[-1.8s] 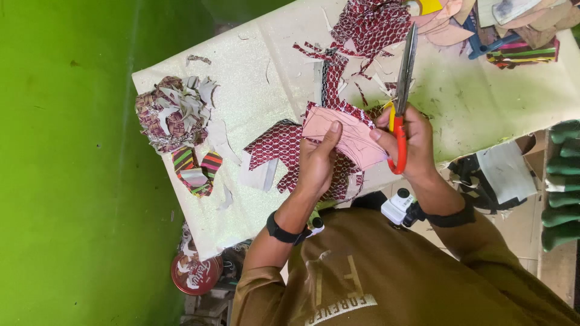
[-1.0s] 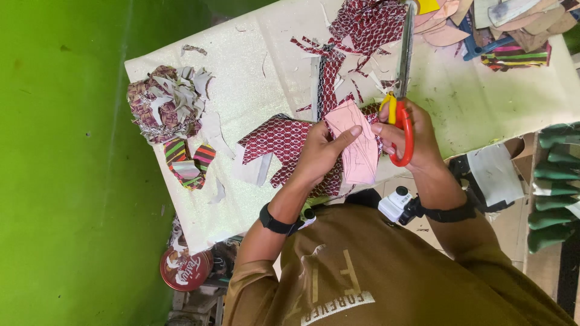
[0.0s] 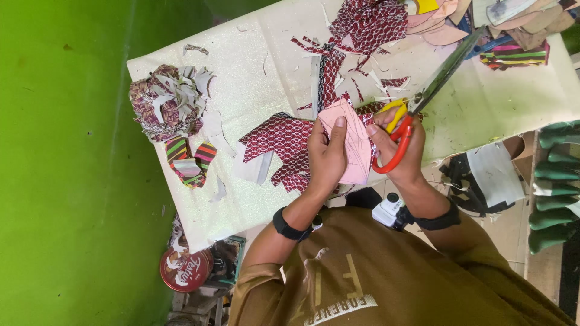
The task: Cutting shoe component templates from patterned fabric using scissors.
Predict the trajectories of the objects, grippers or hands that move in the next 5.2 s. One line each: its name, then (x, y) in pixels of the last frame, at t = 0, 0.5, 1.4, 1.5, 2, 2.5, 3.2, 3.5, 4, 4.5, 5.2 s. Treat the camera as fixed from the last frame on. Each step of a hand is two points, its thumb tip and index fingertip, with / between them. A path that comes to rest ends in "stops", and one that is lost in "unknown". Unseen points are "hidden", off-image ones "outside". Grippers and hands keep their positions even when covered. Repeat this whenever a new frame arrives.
scissors with red and yellow handles: (415, 109) (413, 117) (408, 116) (405, 115) (388, 113) (389, 114) (374, 125) (375, 121) (383, 117) stops
pink template with maroon patterned fabric: (348, 139) (348, 140) (347, 141) (346, 139) (348, 128) (351, 129) (340, 126) (339, 126) (341, 126) (340, 123) (342, 117)
left hand: (342, 120)/(345, 111) (338, 118)/(347, 112) (337, 114)/(350, 118) (337, 111)/(349, 113) (331, 103)/(347, 115) (342, 128)/(347, 122) (328, 122)/(333, 122) (329, 122)/(333, 123) (330, 122)/(335, 118) (329, 116)/(333, 106) (331, 111)/(337, 99)
right hand: (370, 128)/(385, 121) (370, 130)/(388, 126) (370, 138)/(385, 130) (370, 138)/(383, 129) (360, 142)/(371, 128) (361, 140)/(375, 130) (353, 149)/(360, 134) (356, 148)/(361, 135) (373, 144)/(373, 142) (369, 147)/(371, 144) (364, 145)/(372, 137)

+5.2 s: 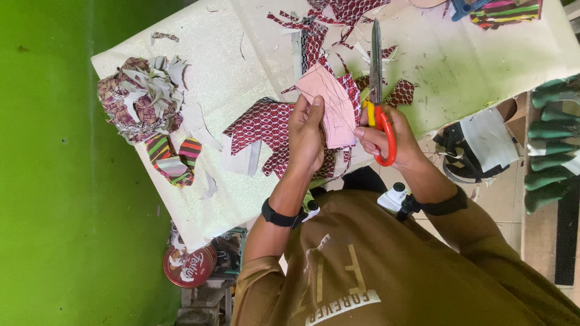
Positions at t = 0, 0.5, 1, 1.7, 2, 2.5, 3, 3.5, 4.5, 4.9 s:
scissors with red and yellow handles: (376, 100) (375, 99) (367, 109) (368, 112) (368, 111) (363, 117) (364, 117) (376, 111) (393, 126) (424, 102)
pink template with maroon patterned fabric: (330, 103) (332, 101) (334, 107) (337, 109) (336, 109) (336, 115) (336, 112) (337, 112) (338, 78) (366, 55)
left hand: (318, 99)/(323, 84) (321, 97)/(329, 86) (328, 100)/(330, 87) (332, 102)/(334, 89) (331, 102)/(333, 92) (337, 113)/(333, 100) (351, 131)/(343, 128) (356, 130)/(352, 127) (368, 92)/(358, 98) (397, 68)/(389, 74)
right hand: (357, 132)/(364, 122) (357, 133)/(366, 120) (356, 137)/(362, 126) (358, 140)/(362, 127) (357, 139)/(362, 127) (358, 143)/(363, 131) (361, 140)/(369, 129) (368, 135)/(374, 125) (402, 160)/(387, 142) (431, 127)/(417, 124)

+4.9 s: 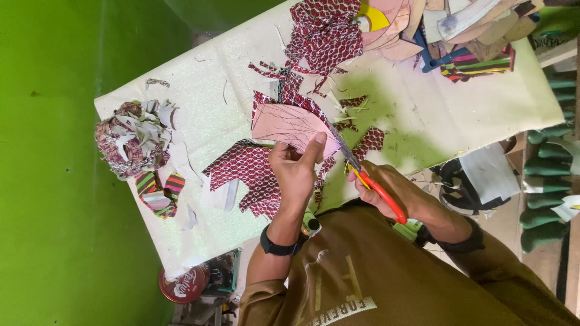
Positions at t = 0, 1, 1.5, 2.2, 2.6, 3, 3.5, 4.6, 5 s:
scissors with red and yellow handles: (353, 163) (381, 143) (396, 142) (396, 143) (393, 143) (395, 143) (391, 144) stops
pink template with maroon patterned fabric: (293, 126) (314, 117) (326, 118) (328, 121) (329, 122) (332, 124) (332, 127) (338, 130) (339, 130)
left hand: (321, 137)/(315, 141) (343, 122)/(339, 123) (357, 122)/(352, 124) (359, 125)/(353, 128) (358, 126)/(354, 130) (362, 129)/(357, 131) (364, 133)/(361, 133) (363, 139)/(359, 137) (364, 141)/(360, 140)
right hand: (355, 189)/(353, 180) (408, 177)/(383, 164) (440, 179)/(393, 165) (430, 194)/(394, 164) (440, 192)/(400, 168) (439, 193)/(390, 161) (426, 192)/(395, 162) (432, 188)/(389, 168) (446, 192)/(396, 175)

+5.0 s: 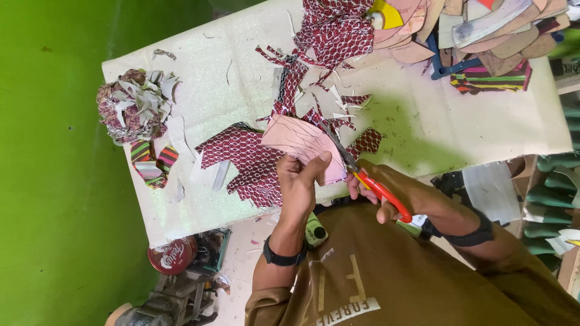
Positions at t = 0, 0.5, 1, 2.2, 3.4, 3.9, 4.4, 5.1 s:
scissors with red and yellow handles: (353, 167) (352, 167) (352, 164) (379, 146) (363, 166) (360, 170) (352, 164) (341, 160)
pink template with maroon patterned fabric: (303, 142) (300, 144) (302, 144) (299, 139) (290, 138) (292, 140) (302, 141) (301, 142)
left hand: (326, 156)/(321, 155) (323, 157)/(320, 156) (324, 158)/(321, 157) (322, 150)/(319, 150) (288, 133)/(289, 130) (292, 135)/(292, 135) (304, 137)/(305, 138) (301, 138)/(302, 142)
right hand: (388, 222)/(358, 193) (385, 222)/(350, 183) (378, 220)/(356, 182) (365, 183)/(367, 167) (367, 201)/(350, 176) (376, 202)/(353, 181) (358, 194)/(346, 176) (353, 189)/(344, 177)

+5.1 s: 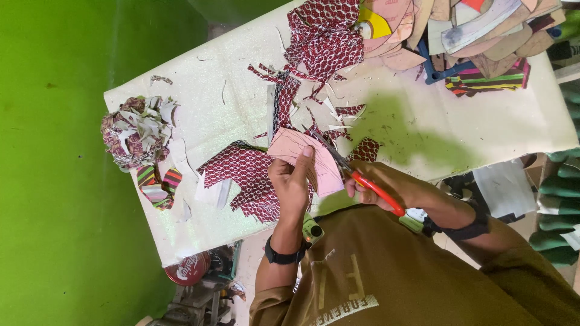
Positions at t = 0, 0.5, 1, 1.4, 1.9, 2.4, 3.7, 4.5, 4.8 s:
scissors with red and yellow handles: (349, 170) (349, 171) (351, 172) (353, 166) (345, 178) (332, 187) (273, 205) (230, 215) (239, 216)
pink template with maroon patterned fabric: (307, 156) (305, 159) (307, 161) (309, 153) (306, 170) (291, 184) (240, 204) (205, 216) (195, 211)
left hand: (307, 151)/(308, 155) (305, 152)/(306, 161) (309, 156)/(310, 166) (313, 150)/(315, 153) (311, 166)/(315, 165) (295, 180)/(298, 176) (245, 200)/(248, 196) (209, 211)/(212, 208) (198, 207)/(201, 202)
right hand: (364, 200)/(353, 188) (362, 191)/(350, 185) (365, 203)/(354, 187) (364, 189)/(362, 184) (360, 216)/(353, 200) (355, 232)/(352, 204) (284, 252)/(288, 218) (235, 266)/(243, 223) (244, 265)/(242, 225)

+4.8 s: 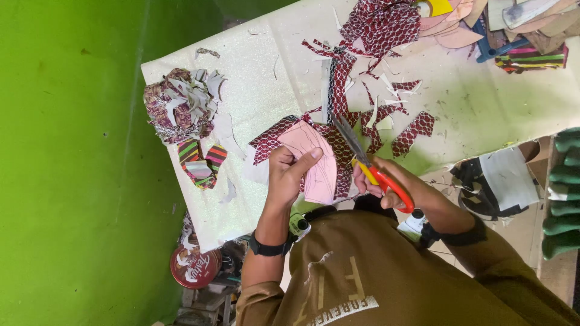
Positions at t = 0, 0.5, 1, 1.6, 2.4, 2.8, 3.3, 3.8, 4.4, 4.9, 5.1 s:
scissors with red and yellow handles: (364, 161) (377, 137) (369, 144) (371, 171) (367, 167) (364, 166) (363, 168) (359, 167) stops
pink template with maroon patterned fabric: (313, 157) (340, 159) (339, 161) (342, 164) (338, 164) (337, 164) (334, 165) stops
left hand: (317, 152)/(320, 148) (344, 154)/(345, 149) (331, 143)/(334, 139) (339, 145)/(342, 140) (335, 144)/(337, 140) (334, 143)/(338, 140) (331, 143)/(333, 139) stops
right hand: (384, 207)/(356, 176) (355, 166)/(363, 153) (354, 170)/(361, 158) (381, 164)/(376, 183) (370, 208)/(367, 172) (366, 208)/(362, 165) (380, 209)/(370, 185) (385, 214)/(363, 184) stops

